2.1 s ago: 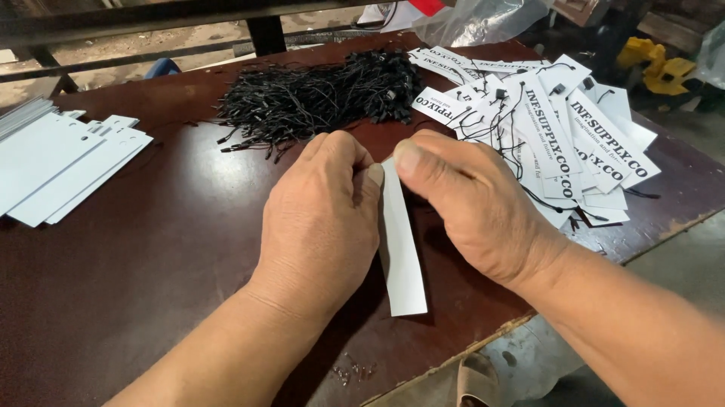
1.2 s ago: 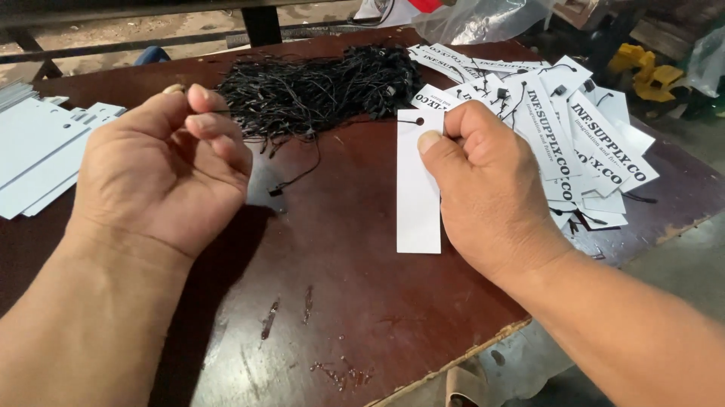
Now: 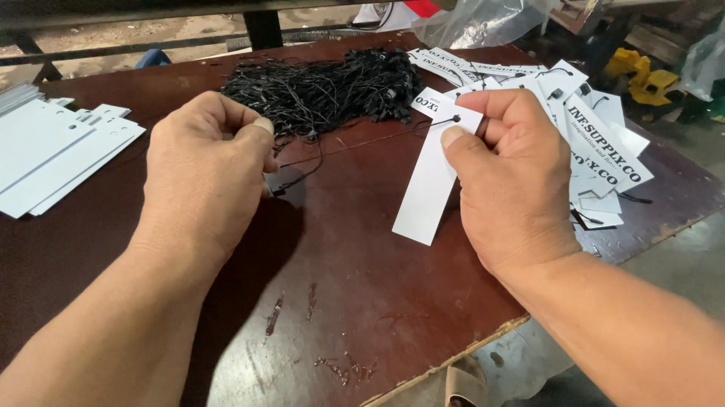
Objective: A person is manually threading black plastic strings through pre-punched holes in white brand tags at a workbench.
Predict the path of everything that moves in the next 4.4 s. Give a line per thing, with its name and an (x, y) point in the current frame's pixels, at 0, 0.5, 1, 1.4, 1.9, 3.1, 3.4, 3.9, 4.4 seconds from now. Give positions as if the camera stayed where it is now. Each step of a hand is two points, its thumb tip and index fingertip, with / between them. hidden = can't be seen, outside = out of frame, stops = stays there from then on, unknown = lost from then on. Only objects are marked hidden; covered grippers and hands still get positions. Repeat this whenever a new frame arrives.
white paper tag, blank side up: (434, 175) (438, 174) (433, 173) (524, 119) stops
black plastic string: (351, 146) (377, 170) (404, 177) (517, 132) stops
left hand: (254, 139)/(266, 147) (279, 128)/(299, 122) (285, 136)/(294, 138) (275, 138)/(294, 145) (251, 129)/(268, 118) (269, 129)/(285, 129) (312, 145)/(323, 144) (421, 116)/(418, 123) (353, 67)/(363, 75)
right hand: (453, 131)/(458, 109) (461, 125)/(467, 107) (455, 125)/(461, 112) (556, 68)/(576, 35) (375, 126)/(359, 129) (379, 123)/(389, 138) (405, 100)/(406, 108) (440, 108)/(429, 94) (462, 132)/(439, 128)

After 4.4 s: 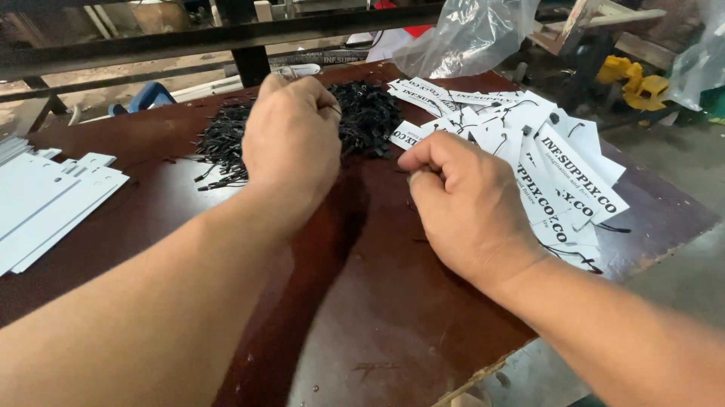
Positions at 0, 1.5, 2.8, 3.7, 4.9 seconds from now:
black plastic string: hidden (321, 204) (337, 226) (336, 220) hidden
left hand: (324, 112)/(334, 119) (303, 207)/(318, 176) (333, 211)/(335, 194) (24, 195)/outside (298, 256)/(324, 195)
right hand: (428, 176)/(407, 171) (322, 222)/(305, 201) (329, 240)/(338, 234) (339, 235)/(346, 255) (365, 202)/(366, 223)

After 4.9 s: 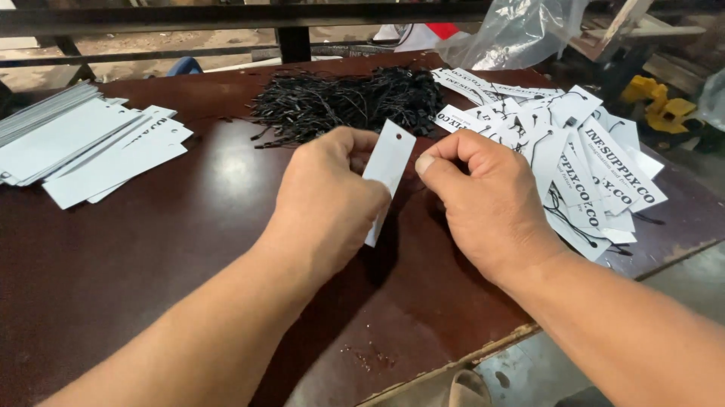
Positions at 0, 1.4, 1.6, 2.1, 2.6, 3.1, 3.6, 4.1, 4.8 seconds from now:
white tag printed INF.SUPPLY.CO: (386, 179) (371, 199) (377, 207) (404, 231) (426, 239) (425, 220) (444, 190) (485, 147) (503, 151)
black plastic string: hidden hidden hidden hidden hidden (355, 155) (338, 129) (471, 116) hidden
left hand: (370, 203)/(389, 155) (380, 159)/(418, 166) (389, 194)/(414, 173) (388, 185)/(390, 189) (383, 182)/(377, 194) (273, 115)/(303, 117) (216, 101)/(214, 117) (359, 162)/(350, 170) (328, 142)/(328, 153)
right hand: (426, 165)/(425, 184) (409, 168)/(413, 183) (409, 169)/(410, 186) (389, 178)/(397, 194) (398, 180)/(402, 210) (409, 175)/(398, 179) (444, 149)/(448, 151) (509, 109)/(520, 107) (487, 111)/(464, 111)

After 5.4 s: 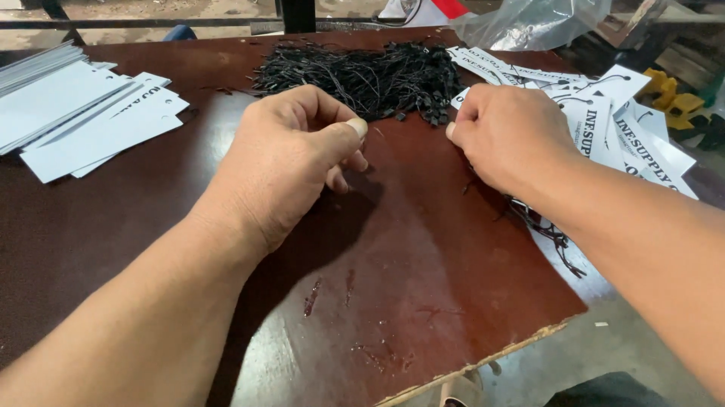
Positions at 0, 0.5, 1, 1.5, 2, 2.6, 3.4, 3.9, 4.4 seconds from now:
black plastic string: hidden hidden hidden hidden (389, 116) (442, 175) (473, 220) hidden hidden
left hand: (353, 134)/(355, 143) (359, 133)/(355, 144) (359, 135)/(357, 148) (362, 141)/(362, 148) (409, 143)/(412, 63) (380, 138)/(389, 139) (367, 142)/(376, 145) (401, 165)/(374, 190) (401, 161)/(371, 203)
right hand: (460, 126)/(466, 141) (436, 120)/(462, 138) (490, 95)/(482, 110) (563, 11)/(528, 23) (416, 75)/(401, 65) (529, 115)/(500, 100) (481, 156)/(466, 160) (414, 168)/(398, 162) (407, 186)/(409, 195)

